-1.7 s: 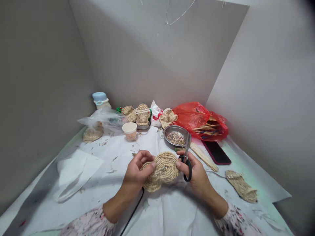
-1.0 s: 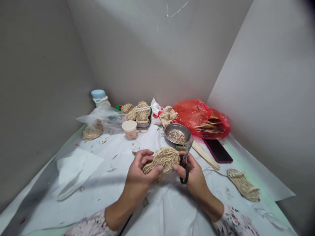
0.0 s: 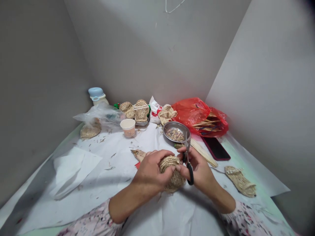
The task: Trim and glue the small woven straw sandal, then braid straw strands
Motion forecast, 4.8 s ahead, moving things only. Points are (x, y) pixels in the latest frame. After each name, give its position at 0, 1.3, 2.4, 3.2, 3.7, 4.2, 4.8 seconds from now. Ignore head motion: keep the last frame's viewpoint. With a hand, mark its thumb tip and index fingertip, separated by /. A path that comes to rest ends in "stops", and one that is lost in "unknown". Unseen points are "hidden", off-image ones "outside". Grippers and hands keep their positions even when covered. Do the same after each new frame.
small woven straw sandal: (172, 174) (162, 159) (162, 158) (163, 162) stops
black-handled scissors: (188, 159) (179, 155) (176, 157) stops
left hand: (175, 167)/(179, 157) (159, 147)/(155, 143) (158, 147)/(153, 142) (161, 150)/(157, 146) stops
right hand: (177, 165)/(179, 151) (187, 165)/(179, 153) (179, 165)/(175, 146) (182, 166)/(175, 149) (182, 166)/(176, 153) (177, 168)/(176, 154) (183, 167)/(176, 153)

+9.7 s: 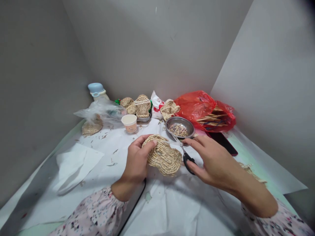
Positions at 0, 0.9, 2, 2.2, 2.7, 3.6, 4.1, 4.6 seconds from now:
small woven straw sandal: (163, 155) (164, 159) (166, 160) (166, 159) (165, 158) (167, 158) (170, 159) (170, 163)
black-handled scissors: (184, 151) (178, 151) (187, 148) (190, 147) (190, 139) (186, 145) (185, 151) (183, 152)
left hand: (158, 141)/(156, 138) (159, 142)/(157, 140) (162, 144)/(159, 139) (162, 144)/(160, 140) (162, 144)/(159, 140) (163, 141)/(160, 137) (165, 144)/(165, 139) (167, 146)/(166, 141)
right hand: (188, 161)/(183, 144) (186, 159)/(179, 147) (187, 156)/(180, 145) (195, 143)/(181, 152) (190, 141)/(188, 139) (189, 152)/(184, 136) (193, 160)/(184, 144) (190, 161)/(182, 142)

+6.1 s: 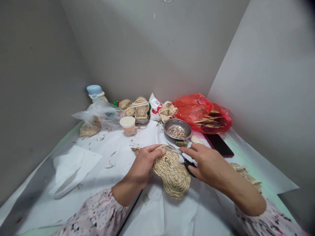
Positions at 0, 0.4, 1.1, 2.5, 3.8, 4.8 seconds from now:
small woven straw sandal: (171, 172) (172, 171) (164, 159) (153, 171) (156, 171) (161, 175)
black-handled scissors: (183, 156) (185, 155) (193, 146) (188, 157) (194, 141) (200, 133)
left hand: (168, 151)/(171, 147) (167, 150)/(171, 148) (158, 142)/(160, 136) (149, 146)/(155, 139) (152, 146)/(159, 140) (158, 149)/(164, 143)
right hand: (191, 163)/(181, 151) (192, 162)/(183, 151) (195, 155)/(191, 144) (193, 162)/(184, 153) (200, 149)/(198, 142) (197, 139)/(200, 136)

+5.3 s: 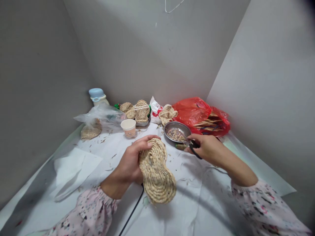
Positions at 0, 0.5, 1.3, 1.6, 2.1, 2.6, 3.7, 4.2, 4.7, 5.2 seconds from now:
small woven straw sandal: (157, 170) (152, 165) (161, 171) (162, 172) (165, 168) (168, 168) (168, 170) (167, 171) stops
black-handled scissors: (190, 143) (185, 160) (196, 142) (199, 136) (184, 154) (181, 154) (179, 153) stops
left hand: (154, 147)/(159, 139) (148, 142)/(153, 134) (160, 150)/(163, 144) (161, 151)/(164, 145) (163, 148)/(161, 143) (164, 150)/(164, 146) (165, 151)/(164, 149) stops
right hand: (188, 148)/(186, 142) (195, 166)/(190, 165) (200, 148)/(197, 142) (201, 145)/(199, 139) (195, 162)/(184, 152) (190, 160)/(182, 153) (188, 158)/(180, 154) stops

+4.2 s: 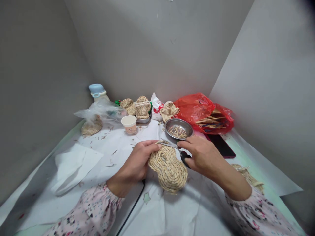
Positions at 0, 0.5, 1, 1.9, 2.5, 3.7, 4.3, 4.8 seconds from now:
small woven straw sandal: (168, 168) (168, 170) (167, 170) (167, 165) (166, 161) (164, 167) (166, 161) (165, 148)
black-handled scissors: (178, 149) (178, 151) (178, 150) (191, 140) (182, 146) (179, 148) (189, 141) (184, 147)
left hand: (165, 148)/(165, 146) (166, 149)/(166, 147) (165, 149)/(166, 146) (165, 147)/(165, 144) (167, 147)/(163, 143) (167, 150)/(164, 146) (164, 145)/(161, 141) (161, 141)/(156, 133)
right hand: (188, 155)/(180, 150) (189, 156)/(180, 151) (188, 156)/(180, 152) (193, 146)/(190, 139) (189, 151)/(181, 146) (188, 151)/(178, 148) (183, 145)/(182, 140) (175, 154)/(176, 145)

